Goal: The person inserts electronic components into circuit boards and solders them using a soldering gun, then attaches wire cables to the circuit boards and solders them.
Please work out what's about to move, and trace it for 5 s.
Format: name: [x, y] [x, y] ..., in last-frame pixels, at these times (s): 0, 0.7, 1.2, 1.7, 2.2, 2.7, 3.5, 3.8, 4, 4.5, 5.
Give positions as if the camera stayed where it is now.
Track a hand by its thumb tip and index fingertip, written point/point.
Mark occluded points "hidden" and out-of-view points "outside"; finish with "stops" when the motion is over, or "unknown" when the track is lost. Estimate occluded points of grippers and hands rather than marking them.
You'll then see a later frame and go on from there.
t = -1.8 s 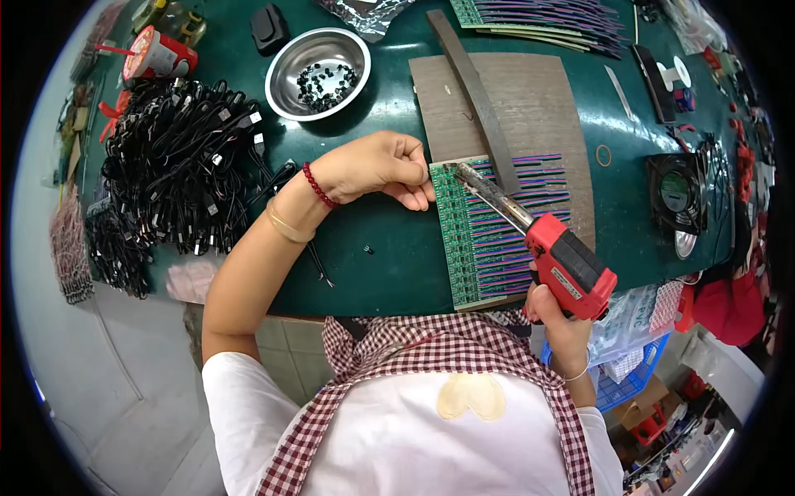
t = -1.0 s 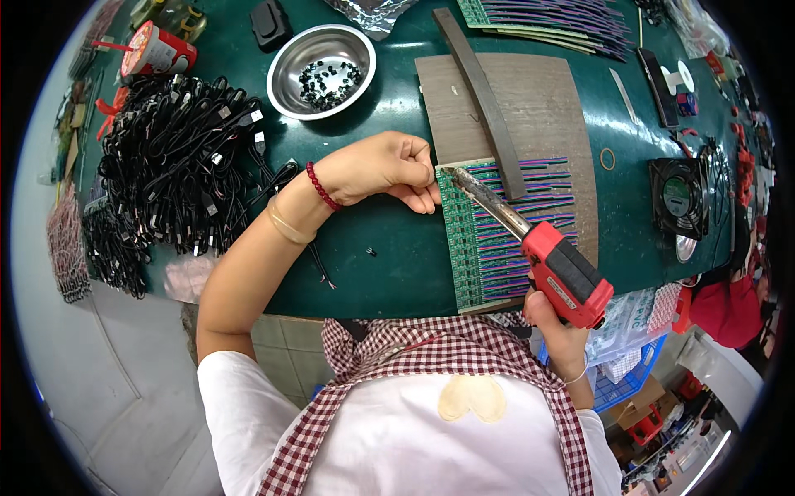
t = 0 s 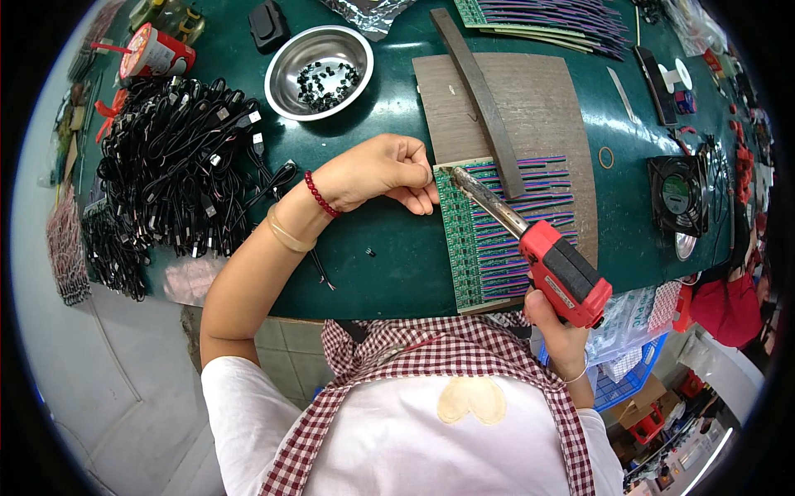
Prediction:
red soldering gun: [550, 255] [549, 255] [554, 262] [544, 263] [546, 255] [545, 256] [560, 263] [552, 262] [561, 262] [598, 266] [560, 255]
small black component: [370, 253] [370, 253] [370, 253] [370, 253] [370, 253] [370, 253] [370, 253] [370, 253] [370, 253] [432, 280] [505, 311]
left hand: [430, 175]/[424, 177] [432, 175]/[424, 178] [432, 175]/[424, 178] [433, 174]/[424, 179] [432, 175]/[423, 178] [434, 174]/[426, 184] [432, 176]/[423, 182] [432, 176]/[422, 182] [430, 178]/[421, 184] [383, 255]/[375, 245] [500, 316]/[491, 297]
right hand: [525, 300]/[534, 273] [522, 297]/[530, 284] [523, 302]/[532, 284] [517, 306]/[526, 291] [518, 300]/[527, 284] [518, 298]/[527, 289] [528, 304]/[537, 281] [526, 304]/[536, 274] [531, 303]/[540, 274] [558, 304]/[566, 275] [510, 309]/[514, 304]

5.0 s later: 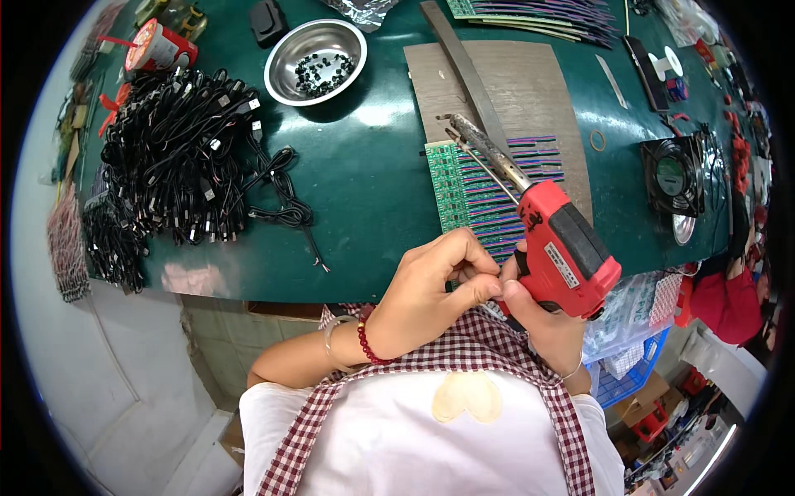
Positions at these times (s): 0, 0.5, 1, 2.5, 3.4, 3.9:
red soldering gun: [553, 227] [555, 226] [558, 245] [542, 245] [587, 246] [605, 237]
pile of small black components: [323, 74] [323, 74] [323, 74] [323, 74] [323, 74] [329, 90]
small black component: [501, 286] [458, 209] [424, 155] [428, 159] hidden hidden
left hand: [495, 291]/[485, 273] [447, 242]/[446, 246] [423, 166]/[415, 171] [424, 167]/[412, 170] [331, 75]/[328, 70] [322, 77]/[318, 72]
right hand: [505, 284]/[509, 279] [510, 278]/[518, 262] [536, 284]/[541, 260] [518, 282]/[525, 274] [558, 283]/[564, 254] [579, 271]/[579, 243]

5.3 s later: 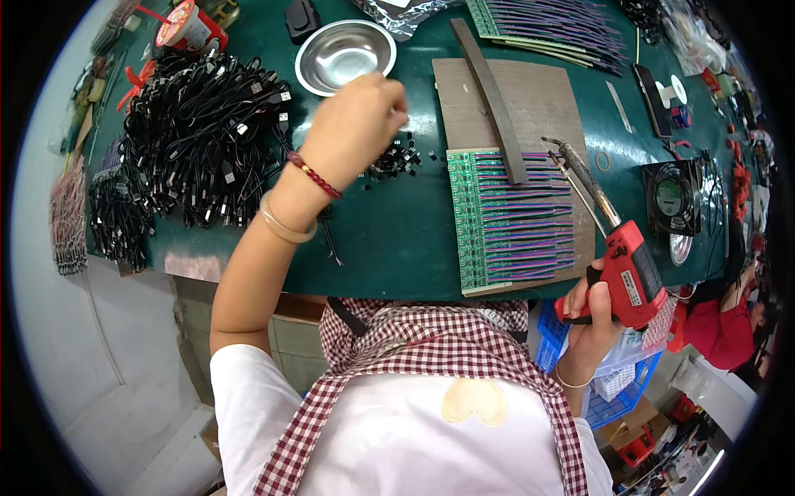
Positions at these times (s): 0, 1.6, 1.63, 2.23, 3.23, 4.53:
red soldering gun: [625, 257] [577, 241] [578, 242] [555, 265] [545, 265] [594, 258]
left hand: [392, 111]/[383, 101] [448, 206]/[442, 212] [445, 197]/[438, 203] [445, 182]/[433, 186] [445, 180]/[433, 186] [417, 143]/[400, 143]
right hand: [599, 283]/[598, 259] [532, 280]/[540, 263] [540, 282]/[547, 264] [530, 298]/[539, 281] [520, 299]/[529, 285] [565, 286]/[571, 263]

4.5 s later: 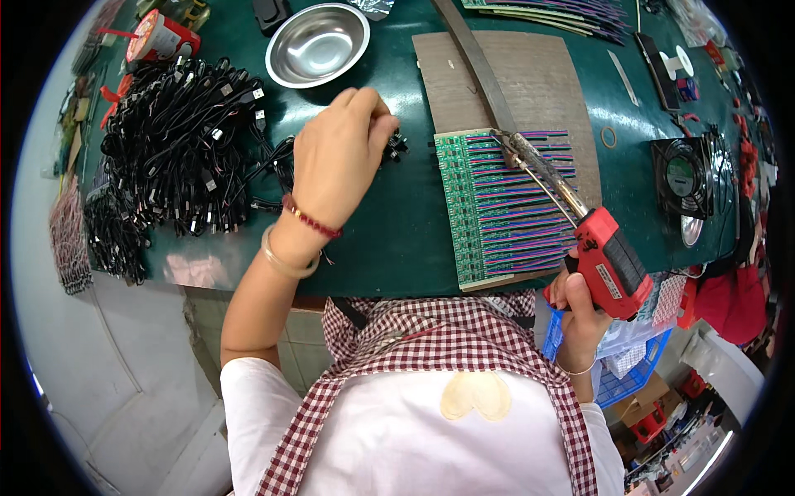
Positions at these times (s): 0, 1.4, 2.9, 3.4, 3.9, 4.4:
red soldering gun: [601, 244] [580, 251] [568, 270] [592, 268] [546, 237] [573, 255]
left hand: [399, 128]/[381, 131] [432, 187]/[426, 193] [437, 180]/[427, 189] [392, 122]/[379, 121] [486, 284]/[480, 279] [437, 203]/[432, 207]
right hand: [571, 275]/[577, 249] [553, 291]/[548, 276] [535, 304]/[543, 288] [556, 301]/[566, 266] [501, 283]/[507, 267] [540, 293]/[542, 275]

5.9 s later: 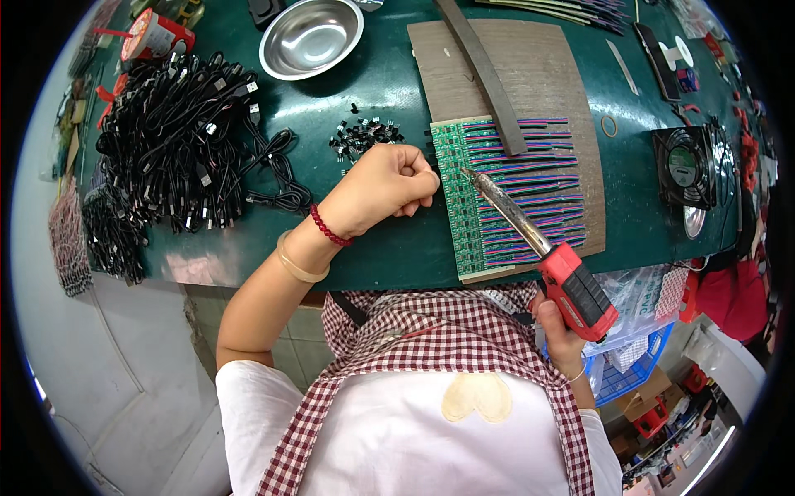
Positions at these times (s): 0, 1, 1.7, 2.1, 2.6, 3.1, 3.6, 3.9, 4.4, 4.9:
red soldering gun: [566, 272] [507, 223] [494, 232] [598, 245] [567, 275] [549, 276] [549, 282] [559, 282] [596, 278] [537, 234]
left hand: [436, 186]/[429, 189] [472, 265]/[468, 261] [454, 275]/[449, 271] [435, 199]/[429, 201] [439, 195]/[429, 196] [441, 193]/[432, 195] [440, 194]/[434, 195] [441, 195]/[435, 198] [403, 127]/[387, 122] [489, 293]/[480, 279]
right hand: [534, 306]/[542, 288] [490, 287]/[520, 229] [486, 290]/[509, 236] [569, 288]/[559, 276] [544, 313]/[544, 293] [524, 312]/[529, 296] [522, 319]/[531, 301] [532, 317]/[535, 302] [563, 314]/[569, 274] [491, 293]/[497, 275]

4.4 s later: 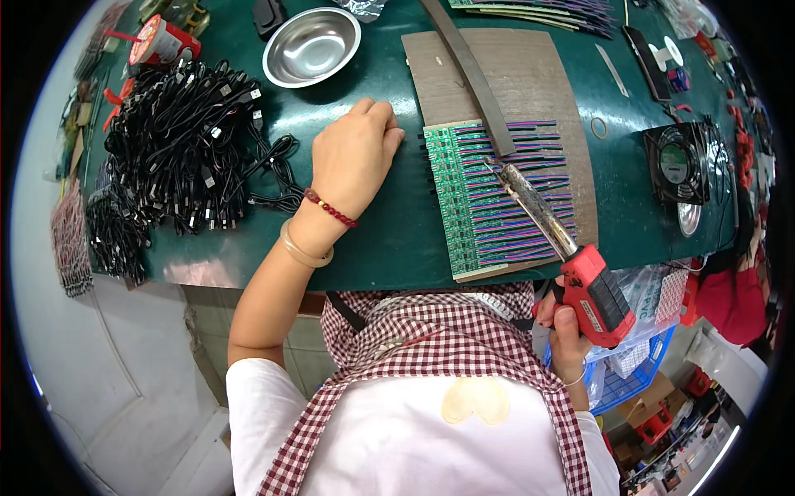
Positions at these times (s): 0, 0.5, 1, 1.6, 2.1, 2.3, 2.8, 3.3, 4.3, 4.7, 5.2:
red soldering gun: [588, 275] [526, 232] [539, 237] [547, 288] [541, 295] [549, 295] [541, 293] [542, 294] [587, 278] [585, 270] [524, 250]
small black component: hidden [481, 283] [460, 242] [437, 200] stops
left hand: [397, 134]/[381, 130] [480, 290]/[472, 278] [444, 244]/[440, 245] [434, 207]/[426, 212] [433, 207]/[426, 211] [434, 207]/[428, 211] [432, 207]/[428, 211] [434, 208]/[429, 212] [341, 165]/[331, 166] [418, 228]/[414, 227] [472, 293]/[470, 287]
right hand: [556, 311]/[561, 273] [483, 291]/[488, 273] [501, 288]/[508, 268] [524, 318]/[529, 306] [516, 326]/[529, 310] [518, 327]/[530, 311] [518, 324]/[529, 304] [521, 324]/[529, 308] [561, 313]/[556, 278] [538, 309]/[548, 272] [482, 295]/[498, 265]

